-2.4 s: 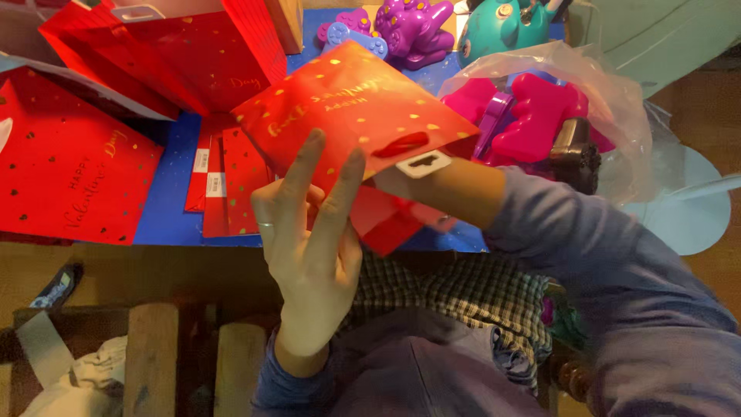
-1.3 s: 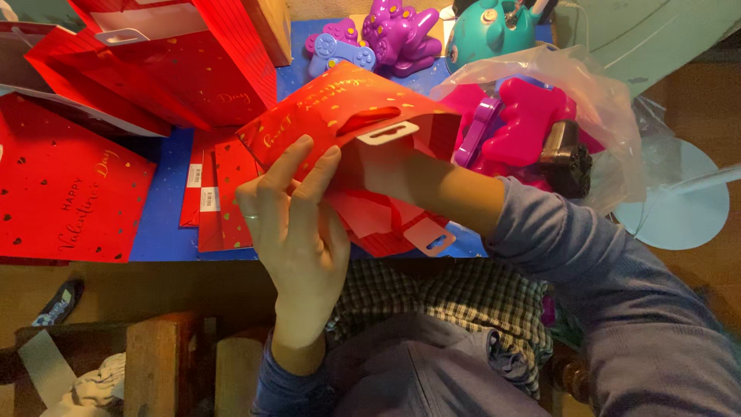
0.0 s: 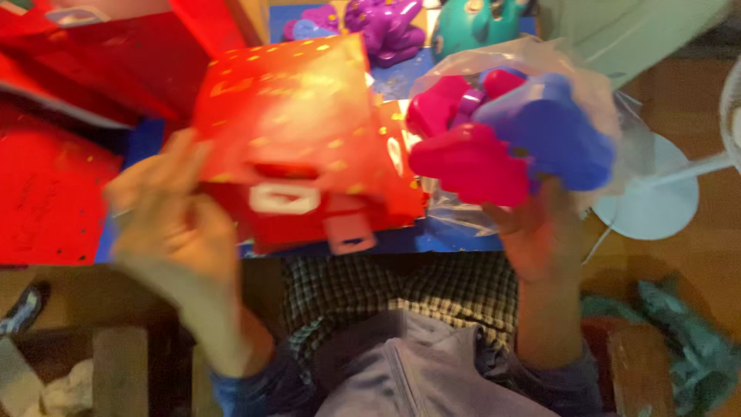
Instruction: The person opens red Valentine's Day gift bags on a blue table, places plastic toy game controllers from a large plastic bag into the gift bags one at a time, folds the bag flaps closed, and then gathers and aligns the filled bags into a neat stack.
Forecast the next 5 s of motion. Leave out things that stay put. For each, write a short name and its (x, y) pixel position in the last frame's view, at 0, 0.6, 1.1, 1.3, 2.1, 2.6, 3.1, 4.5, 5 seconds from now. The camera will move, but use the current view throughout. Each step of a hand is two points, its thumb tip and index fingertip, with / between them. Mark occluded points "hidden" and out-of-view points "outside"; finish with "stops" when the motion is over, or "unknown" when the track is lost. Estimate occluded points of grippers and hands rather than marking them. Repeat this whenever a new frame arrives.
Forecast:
red Valentine's gift bag with gold hearts: (295, 133) (278, 142) stops
pink toy game controller: (469, 164) (406, 180) (404, 185) (407, 181) (384, 182) (382, 187) (388, 191) (390, 194) (397, 190)
blue toy game controller: (550, 131) (473, 157) (472, 174) (474, 174) (445, 168) (423, 178) (426, 181) (427, 182) (435, 177)
left hand: (193, 202)/(204, 149) (298, 217)/(289, 184) (416, 206)/(348, 144) (412, 204)/(358, 142) (370, 175)/(355, 140) (379, 173)/(362, 142) (390, 183)/(367, 146) (401, 197)/(367, 151) (412, 196)/(375, 143)
right hand: (562, 181)/(538, 145) (470, 200)/(473, 162) (477, 224)/(473, 183) (483, 225)/(476, 182) (438, 203)/(465, 181) (416, 219)/(447, 187) (414, 221)/(446, 190) (419, 231)/(449, 193) (442, 236)/(466, 192)

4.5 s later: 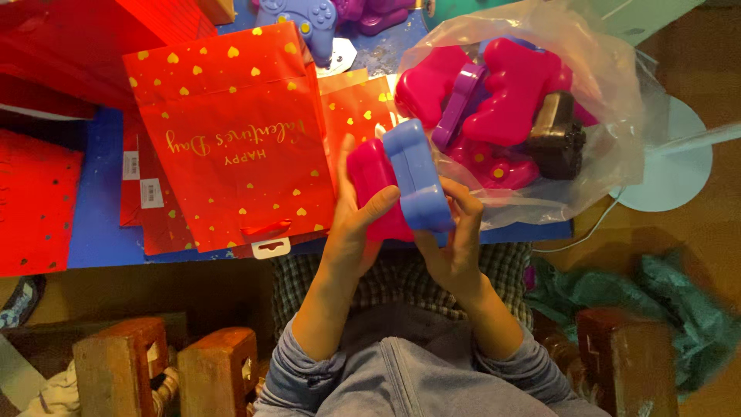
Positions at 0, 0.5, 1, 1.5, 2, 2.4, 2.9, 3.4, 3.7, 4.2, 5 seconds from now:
red Valentine's gift bag with gold hearts: (232, 139) (232, 139) (232, 139) (232, 139) (232, 139) (232, 139) (232, 139) (232, 139) (232, 139) (239, 137) (325, 177)
pink toy game controller: (376, 189) (383, 185) (350, 177) (303, 174) (381, 151) (513, 117) (512, 104) (508, 87) (518, 66) (466, 101) (466, 101)
blue toy game controller: (417, 176) (417, 172) (391, 156) (352, 147) (425, 135) (530, 126) (537, 120) (558, 100) stops
clear plastic bag of toy controllers: (518, 114) (518, 114) (520, 112) (527, 90) (503, 125) (514, 114) (517, 111) (520, 109) (536, 90) (517, 92) (517, 92)
left hand: (389, 192)/(352, 136) (401, 192)/(360, 126) (378, 182)/(320, 112) (349, 189)/(265, 103) (427, 170)/(356, 83) (524, 166)/(522, 54) (518, 89)/(514, 49) (397, 68)/(392, 62) (396, 41)/(396, 37) (217, 165)/(151, 142) (288, 216)/(254, 178)
right hand: (411, 225)/(444, 184) (436, 233)/(461, 187) (447, 192)/(452, 170) (443, 183)/(443, 166) (522, 118)/(542, 89) (574, 75)/(607, 15) (519, 112)/(571, 57) (434, 141)/(441, 89) (453, 119)/(465, 79) (351, 177)/(347, 114) (408, 117)/(421, 60)

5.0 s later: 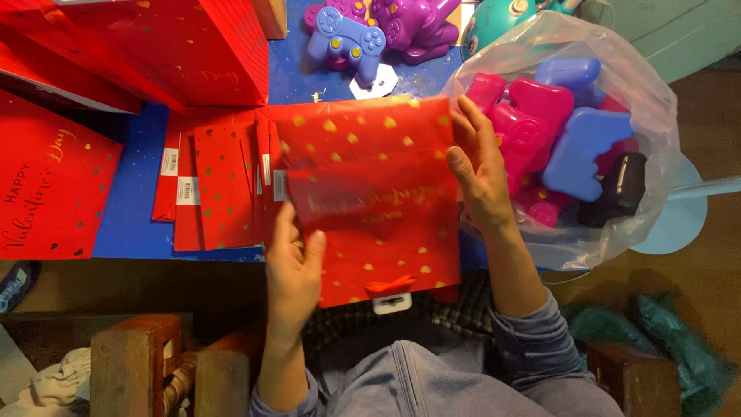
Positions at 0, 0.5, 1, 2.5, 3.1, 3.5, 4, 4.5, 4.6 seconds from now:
red Valentine's gift bag with gold hearts: (370, 199) (376, 204) (371, 213) (360, 209) (355, 212) (332, 210) (342, 203) (344, 210) (345, 211)
left hand: (321, 232)/(292, 192) (344, 180)/(285, 114) (322, 194)/(304, 147) (285, 187)/(256, 157) (293, 193)/(263, 160) (222, 208)/(207, 196) (262, 247)/(239, 233) (256, 244)/(249, 242) (256, 244)/(249, 242)
right hand: (450, 151)/(462, 99) (416, 167)/(445, 96) (415, 172)/(419, 111) (419, 161)/(419, 140) (415, 151)/(411, 141) (444, 164)/(428, 151) (425, 191)/(436, 147) (381, 290)/(379, 206) (382, 297)/(378, 208)

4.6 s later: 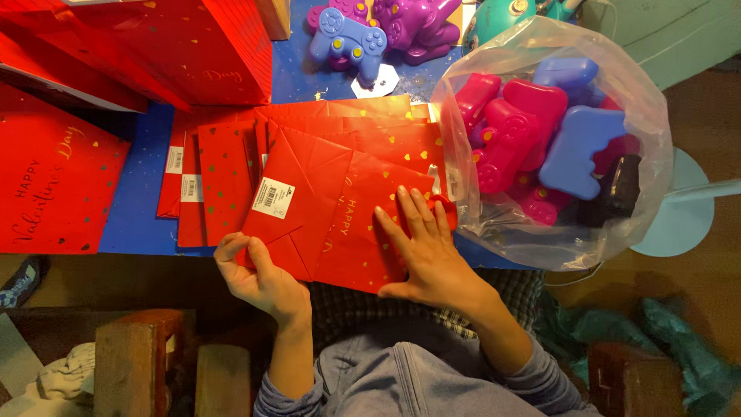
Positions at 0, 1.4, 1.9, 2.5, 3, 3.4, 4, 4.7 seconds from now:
red Valentine's gift bag with gold hearts: (345, 211) (334, 192) (331, 189) (346, 189) (344, 185) (351, 176) (339, 151) (258, 171)
stack of flat red gift bags: (295, 171) (295, 171) (295, 171) (295, 171) (295, 171) (295, 171) (284, 167) (256, 177)
left hand: (256, 242)/(250, 240) (414, 229)/(387, 174) (379, 211)/(377, 186) (388, 230)/(389, 188) (384, 213)/(377, 184) (331, 191)/(281, 160) (298, 146)/(285, 125) (216, 156)/(186, 151)
right hand: (381, 297)/(378, 209) (395, 255)/(409, 193) (428, 186)/(443, 131) (399, 232)/(389, 239) (444, 203)/(441, 169) (361, 273)/(337, 204) (349, 226)/(327, 166) (279, 260)/(254, 203)

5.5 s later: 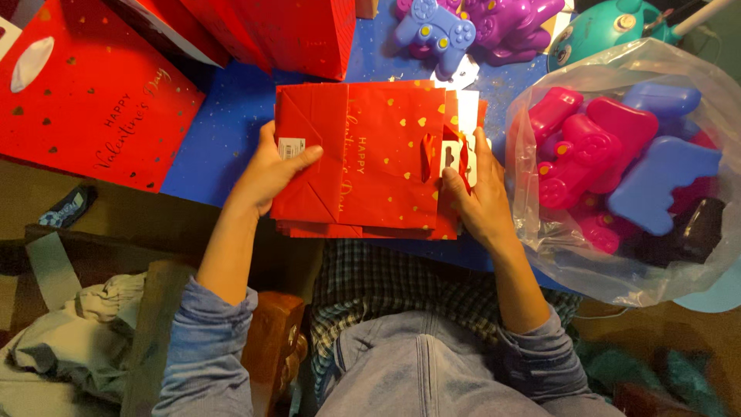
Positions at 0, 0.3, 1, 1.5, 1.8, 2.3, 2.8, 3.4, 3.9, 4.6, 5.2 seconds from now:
red Valentine's gift bag with gold hearts: (361, 155) (353, 161) (358, 158) (361, 155) (364, 155) (368, 152) (372, 155) (380, 167) (419, 165) (422, 149) (422, 155)
stack of flat red gift bags: (373, 162) (364, 167) (367, 166) (366, 162) (368, 162) (369, 158) (372, 159) (390, 121) (402, 121) (392, 103) (379, 109)
left hand: (320, 142)/(292, 115) (309, 149)/(316, 134) (439, 223)/(392, 146) (464, 223)/(418, 148) (466, 222)/(424, 148) (464, 232)/(432, 151) (462, 235)/(437, 159) (459, 220)/(472, 162) (417, 170)/(406, 87) (403, 107)/(419, 55) (406, 116)/(426, 44)
right hand: (446, 170)/(482, 127) (437, 179)/(476, 130) (338, 123)/(363, 77) (337, 129)/(375, 104) (342, 126)/(375, 95) (349, 120)/(379, 88) (357, 124)/(381, 74) (416, 131)/(427, 88) (411, 139)/(401, 48) (567, 83)/(604, 27) (566, 94)/(545, 31)

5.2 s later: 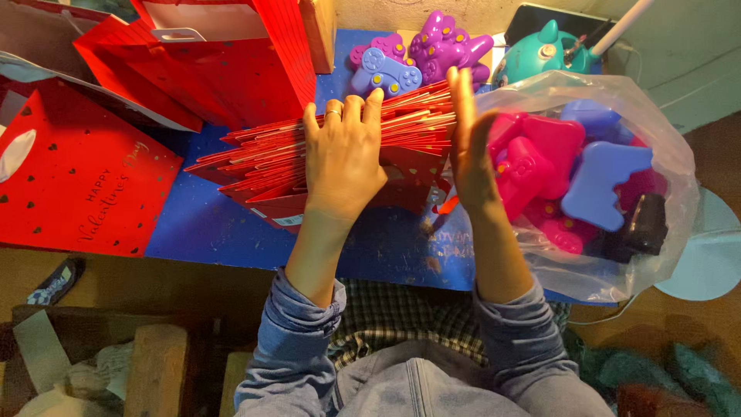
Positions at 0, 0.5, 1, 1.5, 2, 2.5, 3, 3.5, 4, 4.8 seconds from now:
red Valentine's gift bag with gold hearts: (388, 185) (384, 189) (349, 196) (299, 203) (334, 192) (338, 193) (343, 190) (341, 190) (355, 190) (373, 198)
stack of flat red gift bags: (342, 151) (331, 152) (328, 151) (331, 150) (337, 147) (344, 147) (351, 141) (355, 141) (350, 145) (364, 155)
left hand: (370, 153)/(376, 91) (366, 147)/(373, 95) (372, 136)/(371, 91) (358, 91)/(303, 36) (214, 165)/(154, 154) (229, 199)/(205, 173) (204, 185)/(189, 149) (198, 165)/(218, 116) (263, 152)/(229, 115) (272, 127)/(249, 111)
right hand: (500, 117)/(477, 66) (417, 128)/(465, 63) (356, 143)/(376, 77) (357, 159)/(340, 92) (362, 173)/(334, 94) (367, 175)/(323, 96) (366, 169)/(321, 90) (363, 172)/(320, 91) (390, 167)/(400, 57) (385, 155)/(390, 69)

